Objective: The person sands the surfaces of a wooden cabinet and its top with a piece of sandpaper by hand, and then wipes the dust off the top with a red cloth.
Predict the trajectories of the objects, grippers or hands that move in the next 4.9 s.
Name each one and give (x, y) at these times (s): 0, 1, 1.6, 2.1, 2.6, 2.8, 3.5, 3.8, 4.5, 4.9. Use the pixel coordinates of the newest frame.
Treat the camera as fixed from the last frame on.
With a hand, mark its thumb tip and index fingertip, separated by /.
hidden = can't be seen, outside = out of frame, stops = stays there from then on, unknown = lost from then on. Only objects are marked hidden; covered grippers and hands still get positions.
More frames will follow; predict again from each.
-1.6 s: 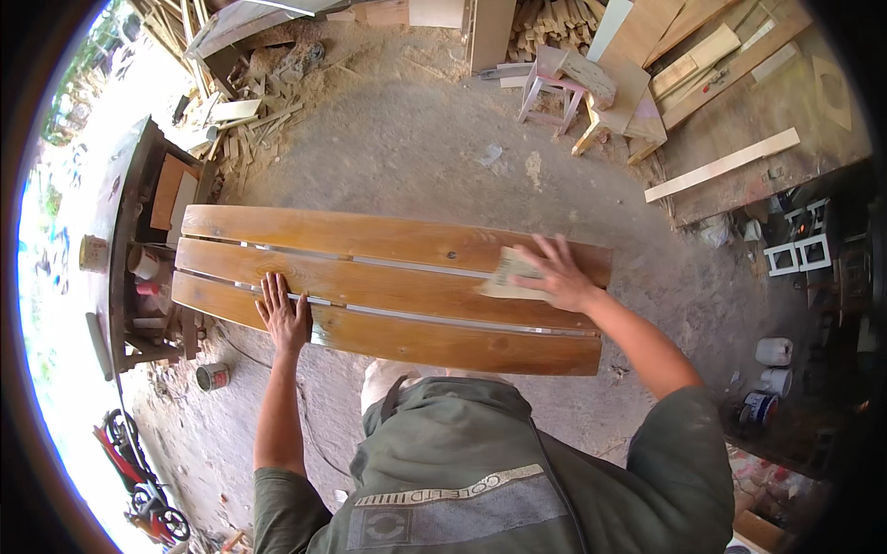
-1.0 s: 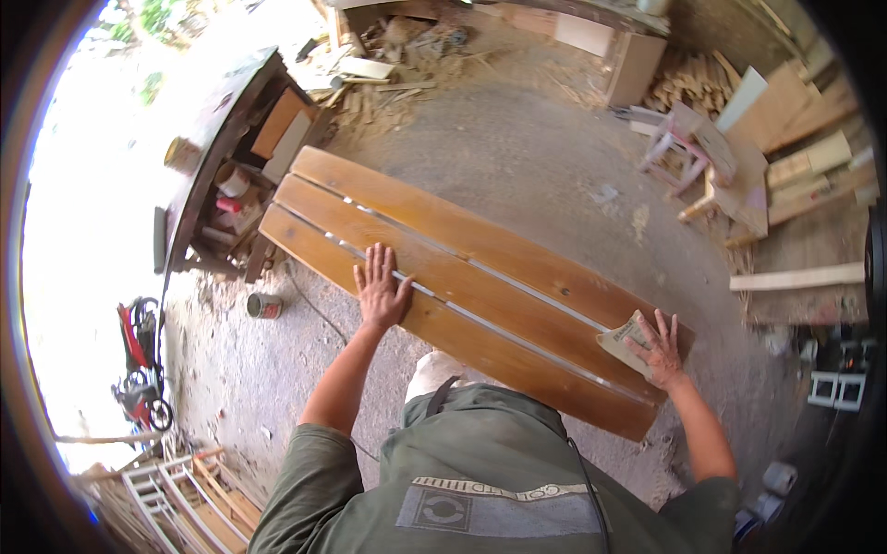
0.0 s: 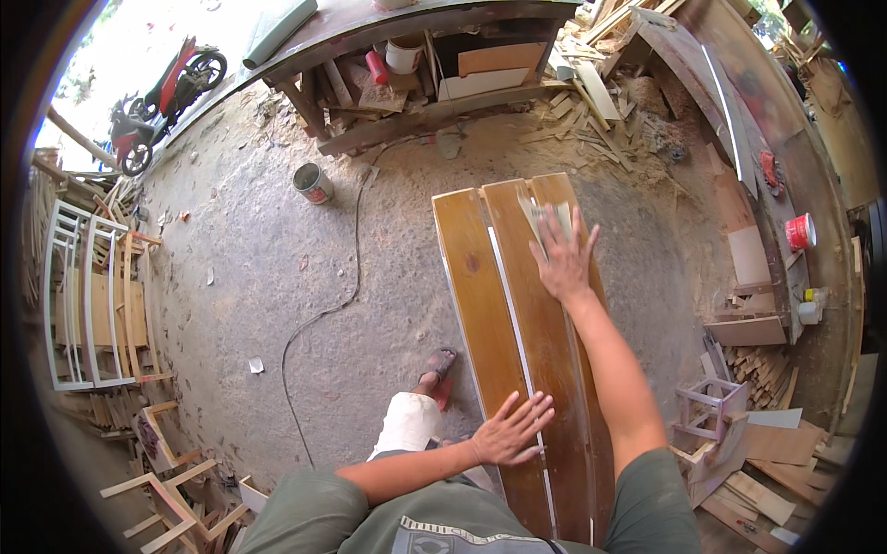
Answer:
beige sandpaper sheet: (546, 222) (525, 206) outside outside outside (567, 521) outside (556, 535) outside outside
left hand: (541, 449)/(552, 408) (494, 175)/(495, 161) (550, 247)/(563, 213) (579, 453)/(611, 435) (590, 479)/(620, 460) (592, 480)/(622, 460) unknown
right hand: (535, 247)/(542, 216) (514, 234)/(546, 208) (575, 543)/outside (585, 545)/outside outside (538, 521)/(566, 532) (536, 546)/outside (534, 518)/(556, 536) outside outside

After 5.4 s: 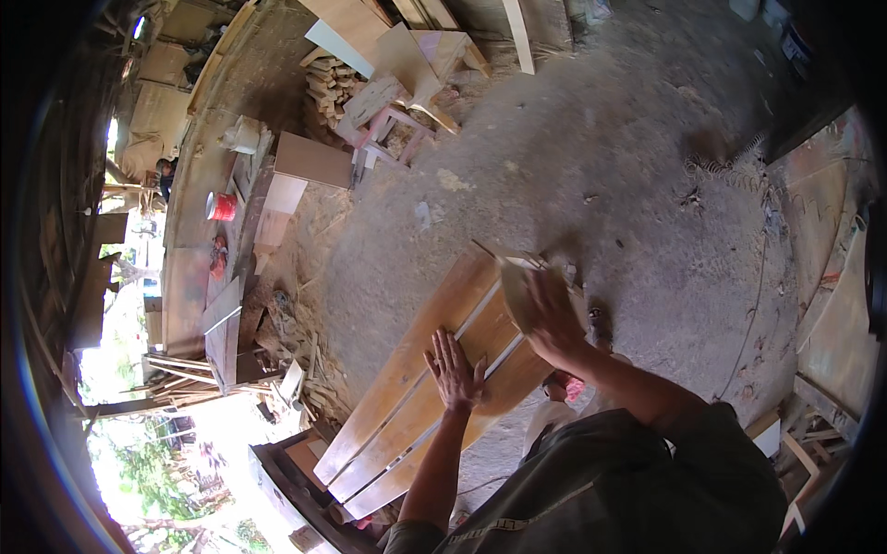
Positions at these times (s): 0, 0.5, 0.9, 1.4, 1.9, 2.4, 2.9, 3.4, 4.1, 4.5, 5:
beige sandpaper sheet: (518, 288) (460, 218) (576, 313) (528, 285) (497, 254) (484, 264) (514, 248) (452, 288) (446, 297) (478, 261) (574, 296)
right hand: (531, 320)/(521, 286) (463, 235)/(468, 226) (559, 318)/(560, 317) (525, 295)/(524, 287) (490, 265)/(491, 246) (489, 278)/(488, 254) (505, 263)/(503, 243) (491, 277)/(481, 263) (481, 299)/(473, 281) (472, 276)/(473, 252) (569, 304)/(562, 288)

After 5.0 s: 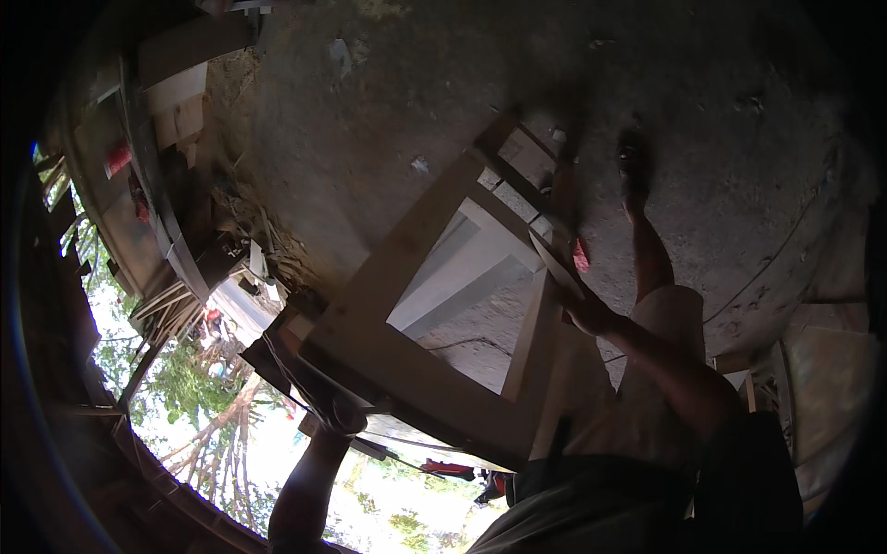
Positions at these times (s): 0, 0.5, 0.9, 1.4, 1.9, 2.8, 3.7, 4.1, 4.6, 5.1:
beige sandpaper sheet: (552, 260) (547, 296) (518, 340) (523, 306) (502, 370) (550, 268) (425, 212) (471, 225) (394, 228) (441, 180)
left hand: (381, 410)/(321, 368) (377, 414)/(318, 372) (375, 413)/(316, 370) (375, 415)/(313, 370) (374, 419)/(312, 372) (329, 390)/(273, 358) (360, 408)/(305, 347) (371, 420)/(330, 358) (369, 430)/(317, 377) (342, 407)/(340, 361)
right hand: (539, 278)/(534, 235) (547, 321)/(547, 280) (544, 332)/(541, 291) (558, 333)/(540, 299) (528, 382)/(493, 373) (543, 284)/(547, 251) (423, 250)/(427, 206) (461, 201)/(452, 200) (406, 238)/(406, 224) (456, 208)/(451, 185)

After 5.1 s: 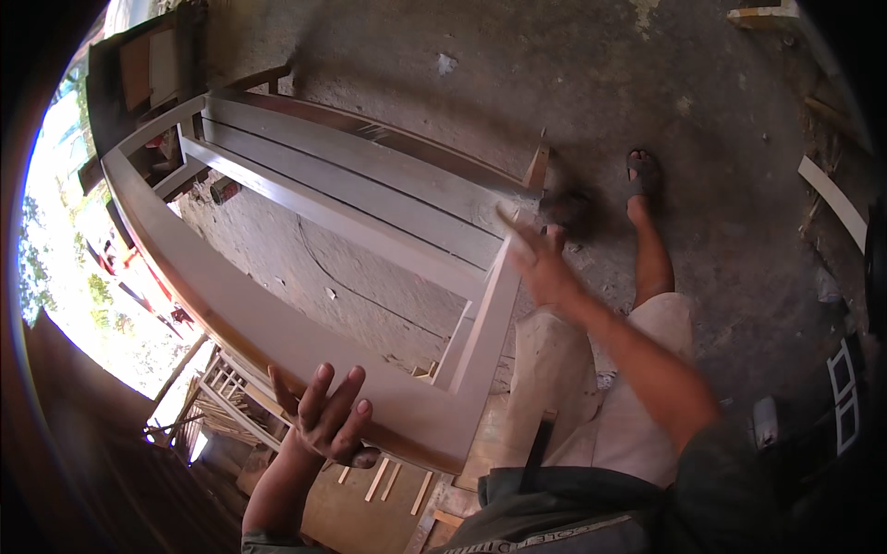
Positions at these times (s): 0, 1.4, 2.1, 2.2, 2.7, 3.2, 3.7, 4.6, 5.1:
beige sandpaper sheet: (514, 230) (533, 211) (540, 317) (533, 318) (539, 248) (514, 260) (350, 348) (147, 205) (120, 157)
left hand: (378, 462)/(366, 401) (390, 433)/(343, 427) (357, 433)/(319, 405) (358, 435)/(321, 407) (386, 430)/(324, 404) (355, 421)/(329, 379) (223, 337)/(240, 349) (241, 341)/(243, 354) (148, 230)/(147, 244)
right hand: (506, 278)/(512, 238) (545, 253)/(506, 252) (541, 315)/(516, 307) (535, 338)/(509, 325) (524, 294)/(524, 268) (522, 299)/(511, 290) (367, 439)/(328, 360) (159, 253)/(150, 213) (119, 175)/(123, 155)

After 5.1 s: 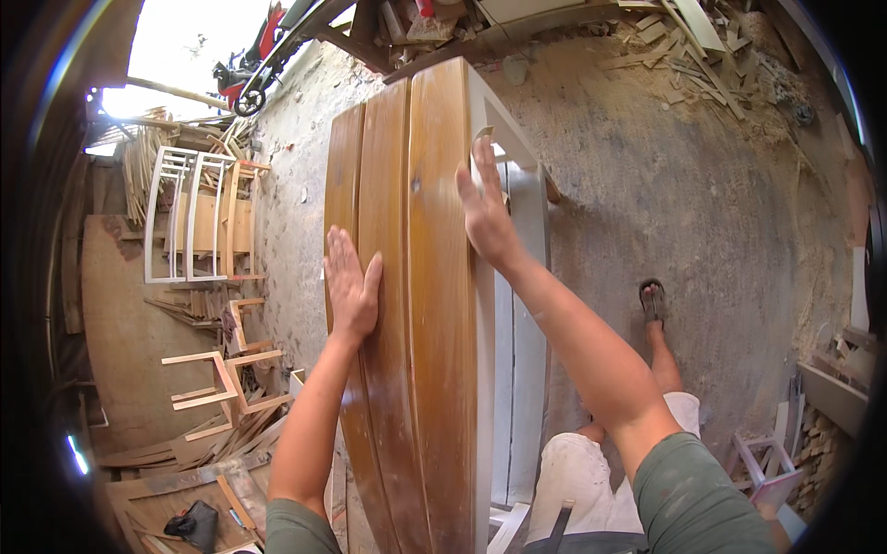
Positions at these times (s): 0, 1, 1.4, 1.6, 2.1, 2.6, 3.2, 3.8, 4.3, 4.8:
beige sandpaper sheet: (484, 150) (501, 123) (460, 93) (502, 128) (461, 95) (459, 109) (484, 93) (472, 92) (455, 139) (491, 211)
left hand: (376, 260)/(341, 230) (388, 117)/(359, 101) (391, 115)/(361, 102) (394, 113)/(362, 102) (389, 109)/(361, 99) (382, 110)/(362, 100) (379, 110)/(359, 101) (375, 111)/(356, 104) (379, 109)/(358, 101) (380, 105)/(362, 98)
right hand: (457, 175)/(480, 137) (477, 134)/(497, 117) (448, 107)/(471, 87) (485, 127)/(492, 130) (435, 114)/(464, 89) (430, 138)/(463, 110) (453, 116)/(487, 96) (432, 117)/(467, 93) (435, 174)/(467, 138) (474, 210)/(479, 196)

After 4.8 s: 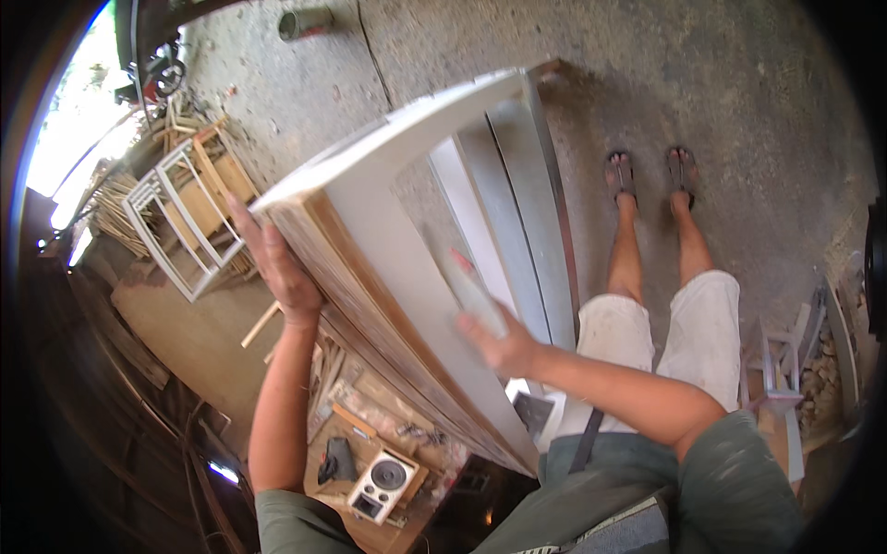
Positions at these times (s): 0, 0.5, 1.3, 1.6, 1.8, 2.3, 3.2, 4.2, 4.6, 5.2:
beige sandpaper sheet: (474, 298) (502, 111) (519, 153) (486, 167) (512, 73) (496, 92) (493, 98) (411, 244) (314, 225) (259, 231)
left hand: (265, 229)/(237, 195) (256, 240)/(243, 205) (271, 246)/(238, 209) (282, 240)/(244, 207) (293, 253)/(249, 218) (319, 266)/(275, 228) (332, 328)/(274, 273) (317, 292)/(271, 247) (274, 265)/(274, 275) (274, 258)/(272, 270)
right hand: (454, 321)/(454, 259) (522, 86)/(495, 74) (552, 125)/(518, 119) (473, 171)/(483, 132) (493, 83)/(498, 112) (485, 101)/(505, 91) (480, 111)/(504, 98) (467, 221)/(406, 194) (299, 286)/(302, 238) (254, 269)/(253, 238)

